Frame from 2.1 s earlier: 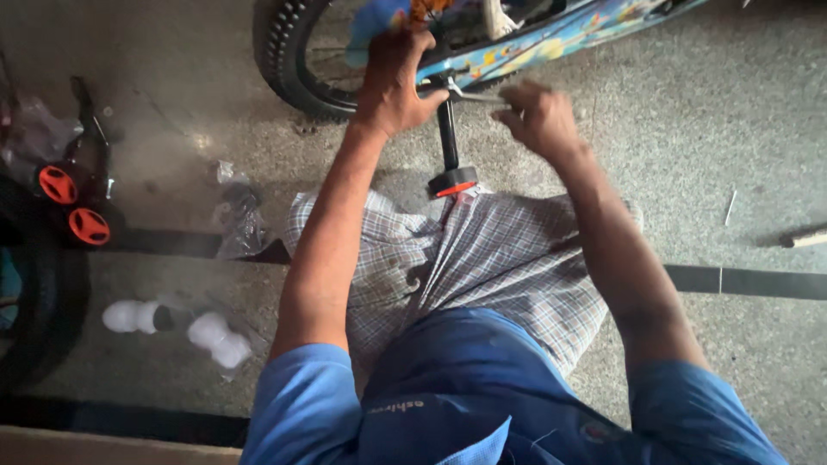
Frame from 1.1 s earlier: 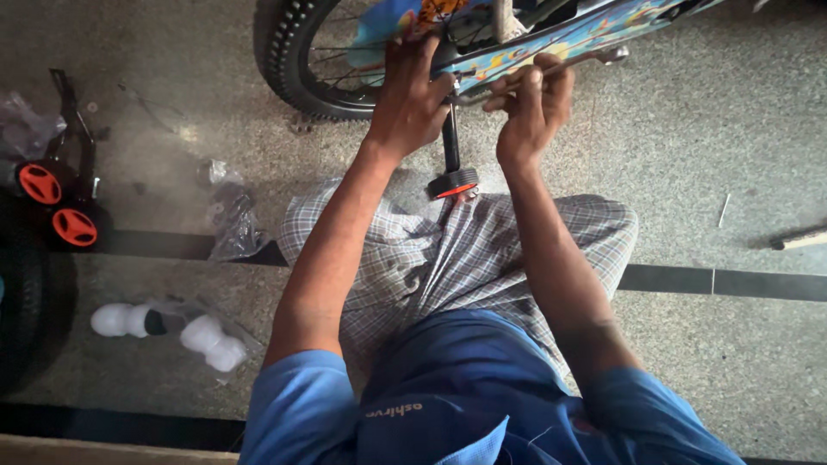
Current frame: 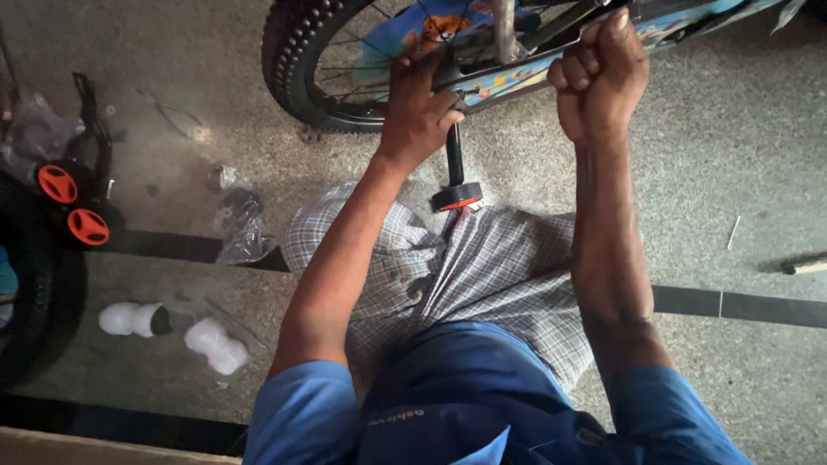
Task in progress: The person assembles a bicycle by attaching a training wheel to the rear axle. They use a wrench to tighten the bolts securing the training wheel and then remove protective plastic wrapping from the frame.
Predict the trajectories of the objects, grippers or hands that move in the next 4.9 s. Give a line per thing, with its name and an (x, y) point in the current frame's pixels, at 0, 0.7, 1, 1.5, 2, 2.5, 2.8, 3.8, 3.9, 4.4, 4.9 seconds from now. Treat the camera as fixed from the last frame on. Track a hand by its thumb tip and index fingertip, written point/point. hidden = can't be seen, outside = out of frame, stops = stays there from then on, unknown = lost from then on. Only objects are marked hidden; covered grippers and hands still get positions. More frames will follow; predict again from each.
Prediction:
long silver ring wrench: (556, 67) (431, 76) (438, 113) (549, 98) (444, 80) (554, 83) (539, 94) (428, 119) (429, 118) (423, 111) (483, 94)
left hand: (464, 116)/(452, 97) (459, 125)/(442, 86) (462, 95)/(447, 50) (464, 105)/(460, 88) (464, 111)/(461, 89) (463, 117)/(459, 92) (459, 115)/(455, 95) (458, 92)/(449, 50) (458, 93)/(449, 54) (452, 84)/(442, 38) (441, 101)/(419, 68)
right hand: (633, 19)/(591, 46) (443, 69)/(430, 66) (408, 129)/(415, 94) (616, 86)/(588, 85) (452, 89)/(464, 75) (614, 68)/(582, 72) (609, 66)/(581, 69) (454, 125)/(454, 117) (456, 125)/(456, 117) (440, 117)/(452, 94) (475, 125)/(480, 118)

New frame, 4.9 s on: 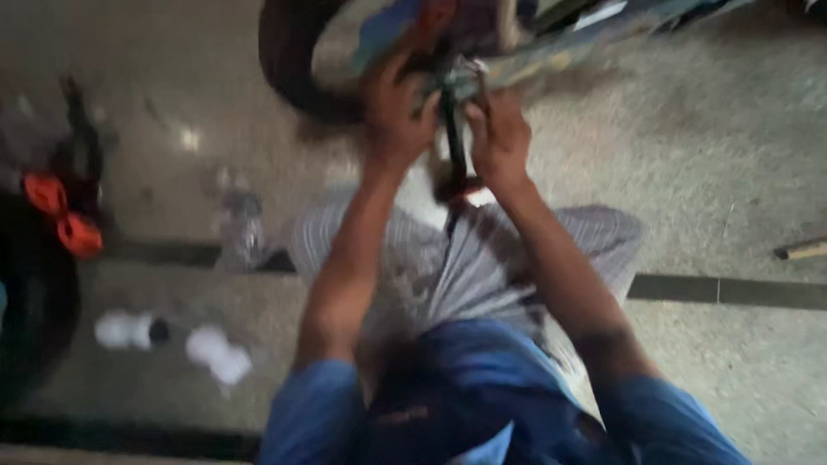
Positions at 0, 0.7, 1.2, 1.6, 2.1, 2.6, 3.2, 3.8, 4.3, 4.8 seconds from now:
long silver ring wrench: (482, 93) (498, 195) (498, 195) (498, 195) (498, 195) (498, 195) (498, 195) (498, 195) (498, 195) (520, 190)
left hand: (440, 101)/(418, 68) (449, 93)/(421, 67) (451, 90)/(419, 61) (446, 91)/(417, 66) (450, 91)/(415, 63) stops
right hand: (475, 124)/(479, 117) (471, 93)/(459, 111) (458, 115)/(479, 111) (453, 119)/(452, 119) (448, 113)/(450, 119) (449, 113)/(451, 120) (457, 103)/(467, 103) (465, 91)/(455, 107) (487, 111)/(481, 125) (523, 187)/(525, 189)

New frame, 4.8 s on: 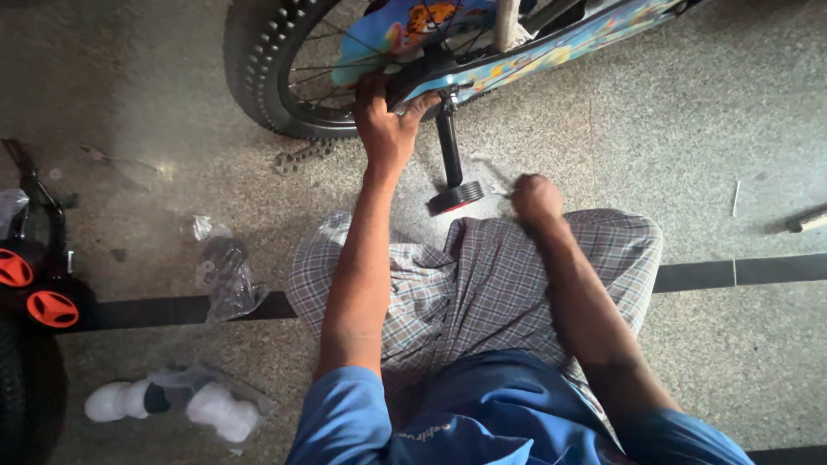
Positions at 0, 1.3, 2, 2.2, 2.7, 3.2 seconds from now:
long silver ring wrench: (514, 191) (519, 121) (492, 110) (549, 91) (519, 82) (544, 76)
left hand: (441, 94)/(400, 74) (438, 96)/(396, 66) (439, 100)/(398, 74) (439, 99)/(398, 75) (439, 103)/(399, 79) (423, 112)/(372, 87)
right hand: (515, 188)/(518, 189) (521, 99)/(510, 100) (514, 90)/(503, 87) (534, 95)/(526, 97) (500, 82)/(500, 79) (525, 78)/(522, 79)

